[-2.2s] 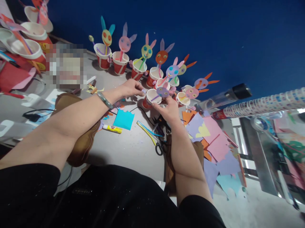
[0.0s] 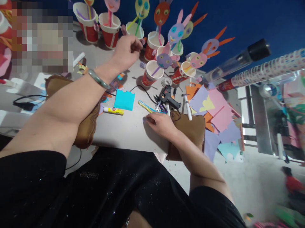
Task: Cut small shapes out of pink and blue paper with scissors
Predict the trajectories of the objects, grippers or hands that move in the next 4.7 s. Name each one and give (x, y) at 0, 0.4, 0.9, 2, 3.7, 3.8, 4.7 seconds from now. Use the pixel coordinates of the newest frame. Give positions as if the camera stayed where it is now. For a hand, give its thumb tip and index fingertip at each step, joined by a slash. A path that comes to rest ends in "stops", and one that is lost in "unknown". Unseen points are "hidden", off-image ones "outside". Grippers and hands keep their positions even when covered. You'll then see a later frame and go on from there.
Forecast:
small purple paper cutout: hidden hidden hidden (167, 102) (170, 80) stops
left hand: (136, 55)/(141, 50) (137, 40)/(144, 36) (159, 60)/(171, 49) (163, 100)/(166, 100) (151, 79)/(157, 50) (151, 80)/(157, 51) (154, 82)/(159, 53)
right hand: (147, 120)/(145, 120) (147, 118)/(145, 120) (148, 118)/(146, 120) (165, 99)/(168, 105) (168, 78)/(173, 82) (167, 78)/(172, 82) (166, 76)/(171, 81)

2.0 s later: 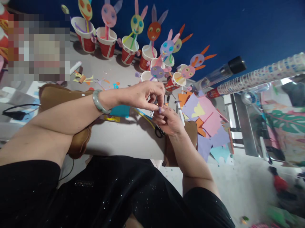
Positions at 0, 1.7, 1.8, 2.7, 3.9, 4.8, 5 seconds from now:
small purple paper cutout: (161, 110) (163, 89) (162, 89) (162, 88) (160, 86) stops
left hand: (157, 109)/(160, 109) (146, 88)/(150, 62) (145, 88)/(150, 63) (149, 90)/(153, 65) stops
right hand: (159, 108)/(162, 113) (162, 87)/(166, 90) (161, 87)/(165, 90) (159, 85)/(164, 90) (159, 86)/(162, 85) (158, 87)/(162, 83) (158, 87)/(161, 82)

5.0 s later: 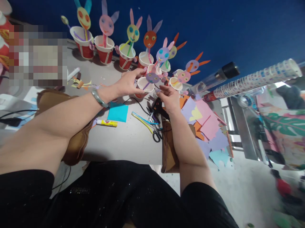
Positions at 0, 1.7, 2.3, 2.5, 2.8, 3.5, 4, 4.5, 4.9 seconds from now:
red paper cup with purple earless bunny face: (144, 85) (126, 71) (93, 57) stops
left hand: (147, 94)/(149, 73) (154, 108)/(165, 102) (155, 108)/(169, 110) (155, 105)/(170, 107) (155, 104)/(168, 105) (152, 102)/(160, 102) (154, 108)/(150, 110) (152, 105)/(148, 108) (146, 94)/(146, 96)
right hand: (155, 92)/(158, 87) (130, 75)/(127, 76) (99, 62)/(99, 65) (99, 61)/(98, 64) (103, 67)/(98, 58) (146, 126)/(143, 126) (138, 143)/(135, 143) stops

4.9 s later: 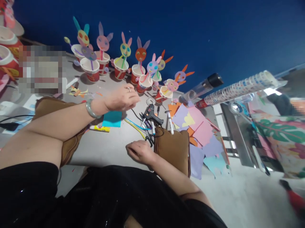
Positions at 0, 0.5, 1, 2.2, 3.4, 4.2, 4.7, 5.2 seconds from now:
blue paper piece: (112, 119) (112, 119) (112, 119) (113, 109) (109, 104) stops
pink paper sheet: (203, 134) (203, 134) (203, 134) (203, 134) (203, 134) (203, 129) (207, 131) (129, 141)
left hand: (136, 100)/(137, 102) (135, 99)/(137, 99) (125, 95)/(128, 93) (111, 105)/(112, 99) (105, 99)/(110, 93) (105, 99)/(110, 93) (105, 99)/(110, 92) (105, 98)/(110, 88)
right hand: (128, 148)/(127, 148) (129, 146)/(129, 148) (129, 146)/(128, 147) (150, 149)/(147, 148) (189, 136)/(194, 139) (194, 136)/(192, 137) (216, 138)/(211, 136) (135, 156)/(130, 158)

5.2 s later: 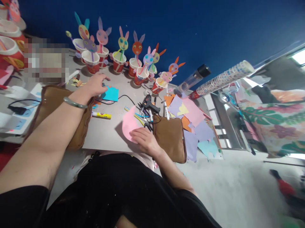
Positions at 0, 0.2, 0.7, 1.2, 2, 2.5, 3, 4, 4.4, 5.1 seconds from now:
pink paper sheet: (130, 124) (120, 125) (123, 120) (125, 123) (127, 127) (127, 127) (127, 128) (116, 126) stops
small clear tape roll: (147, 92) (147, 92) (147, 92) (147, 92) (147, 92) (144, 91) (138, 88) (116, 131) stops
left hand: (106, 88)/(110, 80) (109, 82)/(113, 78) (129, 137)/(126, 138) (127, 147)/(127, 132) (131, 152)/(131, 135) (132, 152)/(130, 133) (132, 152)/(129, 135) (120, 142)/(119, 139) (121, 147)/(120, 143) (118, 150)/(120, 147)
right hand: (136, 139)/(131, 141) (129, 140)/(125, 140) (134, 138)/(127, 137) (134, 138)/(128, 138) (150, 95)/(151, 95) unknown

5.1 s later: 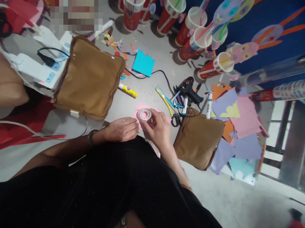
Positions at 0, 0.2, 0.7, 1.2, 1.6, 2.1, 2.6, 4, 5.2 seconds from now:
small clear tape roll: (144, 115) (145, 115) (146, 114) (146, 112) (155, 100) (155, 100) (154, 100) (144, 106) (145, 107)
left hand: (137, 133)/(139, 130) (136, 126)/(138, 122) (136, 124)/(136, 125) (135, 123)/(136, 123) (137, 122)/(139, 120) (139, 125)/(139, 124) (140, 125)/(141, 122) (140, 126)/(141, 123) (138, 127)/(142, 125)
right hand: (142, 120)/(148, 110) (142, 120)/(148, 109) (142, 120)/(149, 108) (142, 123)/(151, 104) (184, 134)/(188, 115) (165, 119)/(163, 121) (148, 101)/(160, 90) (144, 115)/(154, 97) (144, 118)/(149, 113)

